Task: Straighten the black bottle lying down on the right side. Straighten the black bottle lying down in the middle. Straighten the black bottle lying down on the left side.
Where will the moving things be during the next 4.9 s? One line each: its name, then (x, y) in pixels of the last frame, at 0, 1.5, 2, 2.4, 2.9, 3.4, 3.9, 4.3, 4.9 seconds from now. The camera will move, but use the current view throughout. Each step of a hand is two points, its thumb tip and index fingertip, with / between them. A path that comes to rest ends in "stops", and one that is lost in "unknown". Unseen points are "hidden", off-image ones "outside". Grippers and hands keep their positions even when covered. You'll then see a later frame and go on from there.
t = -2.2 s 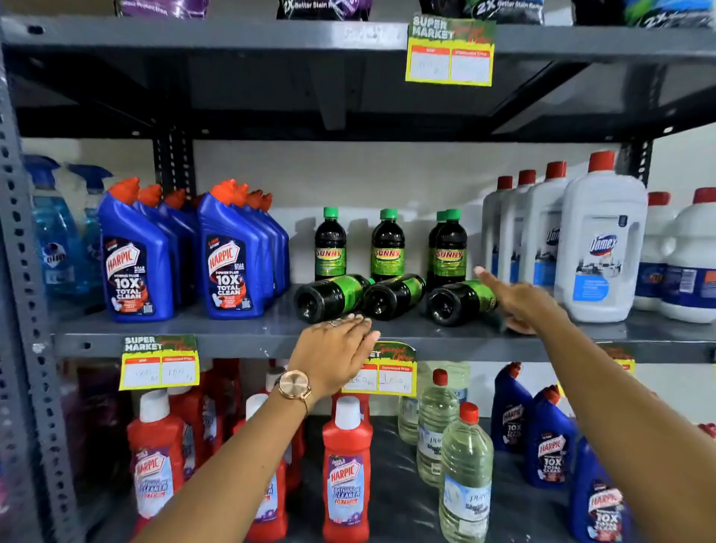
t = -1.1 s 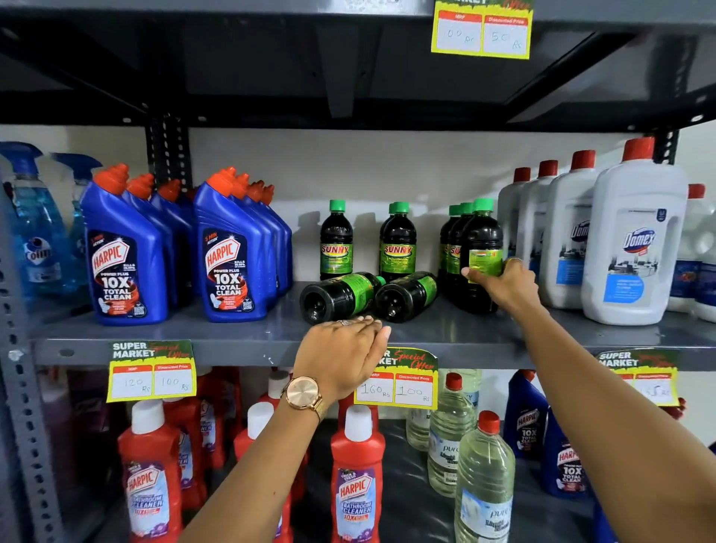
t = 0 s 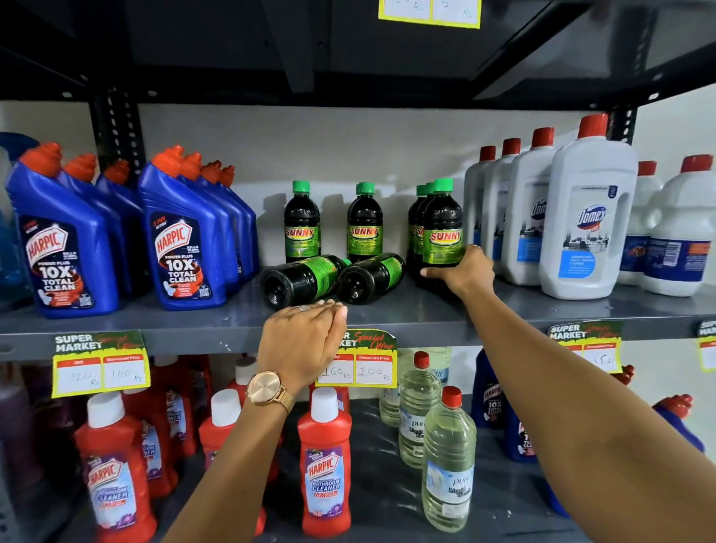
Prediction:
black Sunny bottle with green cap: (370, 278) (382, 235) (380, 236) stops
black Sunny bottle with green cap: (302, 280) (302, 280) (302, 280) (302, 280) (302, 280) (302, 280) (302, 280) (300, 283) (311, 241)
left hand: (340, 308)/(333, 317) (339, 309)/(334, 318) (338, 309)/(332, 321) (337, 306)/(330, 326) (335, 304)/(328, 329) (335, 305)/(329, 329) (265, 324)/(256, 313) (261, 321)/(245, 313) (247, 311)/(247, 312)
right hand: (419, 272)/(454, 261) (360, 253)/(393, 264) (359, 268)/(392, 261) (361, 266)/(399, 252) (356, 276)/(391, 265) (358, 279)/(391, 266) (334, 242)/(358, 288) (283, 261)/(311, 284) (288, 239)/(327, 251)

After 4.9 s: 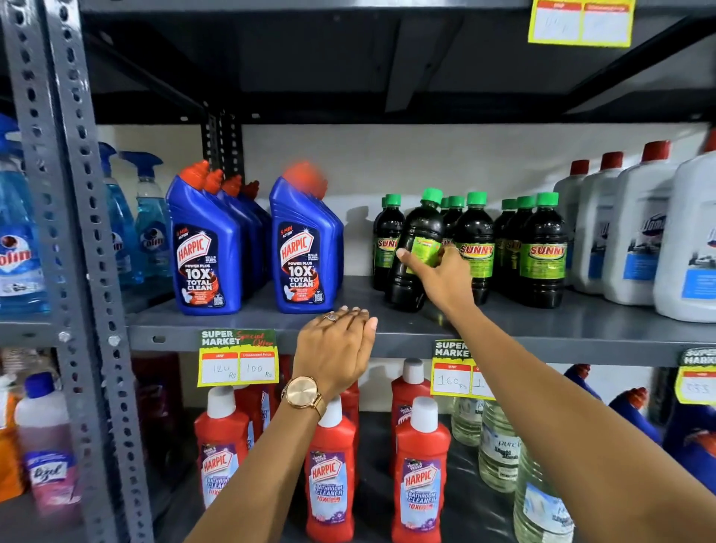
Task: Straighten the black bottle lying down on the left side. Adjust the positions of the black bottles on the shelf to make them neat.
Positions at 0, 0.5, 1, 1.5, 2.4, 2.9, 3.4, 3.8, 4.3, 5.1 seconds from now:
black Sunny bottle with green cap: (417, 252) (406, 251) (401, 250) (400, 249) (402, 250) (401, 250) (400, 249) (400, 249) (401, 250) (409, 248)
left hand: (368, 317)/(360, 318) (368, 318)/(361, 324) (367, 319)/(362, 328) (365, 314)/(360, 332) (419, 302)/(389, 291) (418, 299)/(394, 287) (414, 299)/(392, 287) (417, 299)/(393, 286) (418, 300)/(391, 288) (480, 316)/(481, 310)
right hand: (398, 249)/(430, 263) (395, 284)/(410, 270) (382, 286)/(410, 266) (381, 290)/(399, 271) (457, 300)/(476, 289) (454, 294)/(468, 283) (454, 291)/(475, 286) (454, 293)/(473, 283) (454, 293)/(474, 285) (520, 299)/(551, 273)

